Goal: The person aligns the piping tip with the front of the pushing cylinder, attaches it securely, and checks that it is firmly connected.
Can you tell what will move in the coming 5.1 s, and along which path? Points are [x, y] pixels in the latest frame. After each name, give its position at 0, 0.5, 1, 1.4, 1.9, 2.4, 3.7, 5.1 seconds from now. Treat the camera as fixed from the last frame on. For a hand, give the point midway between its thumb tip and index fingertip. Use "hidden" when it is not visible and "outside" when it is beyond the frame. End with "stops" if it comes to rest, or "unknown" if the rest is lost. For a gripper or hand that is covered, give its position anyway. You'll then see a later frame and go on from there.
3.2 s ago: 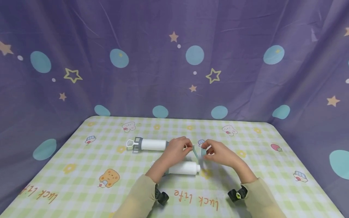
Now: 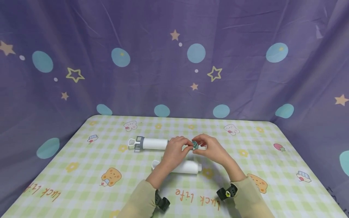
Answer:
white pushing cylinder with teal collar: [181, 167] [181, 167] [181, 167] [181, 167] [180, 167] [180, 166] [176, 156] [176, 153]
teal nozzle cap with white guide: [195, 145] [197, 145] [203, 150] [205, 153] [209, 157] [209, 159] [203, 155] [198, 153]
slim green piping tip: [195, 145] [197, 145] [203, 150] [205, 153] [209, 157] [209, 159] [209, 156] [205, 154]
left hand: [190, 147] [189, 147] [189, 152] [189, 156] [187, 164] [185, 167] [181, 156] [182, 154]
right hand: [189, 146] [191, 145] [197, 150] [200, 153] [203, 157] [204, 158] [196, 155] [192, 153]

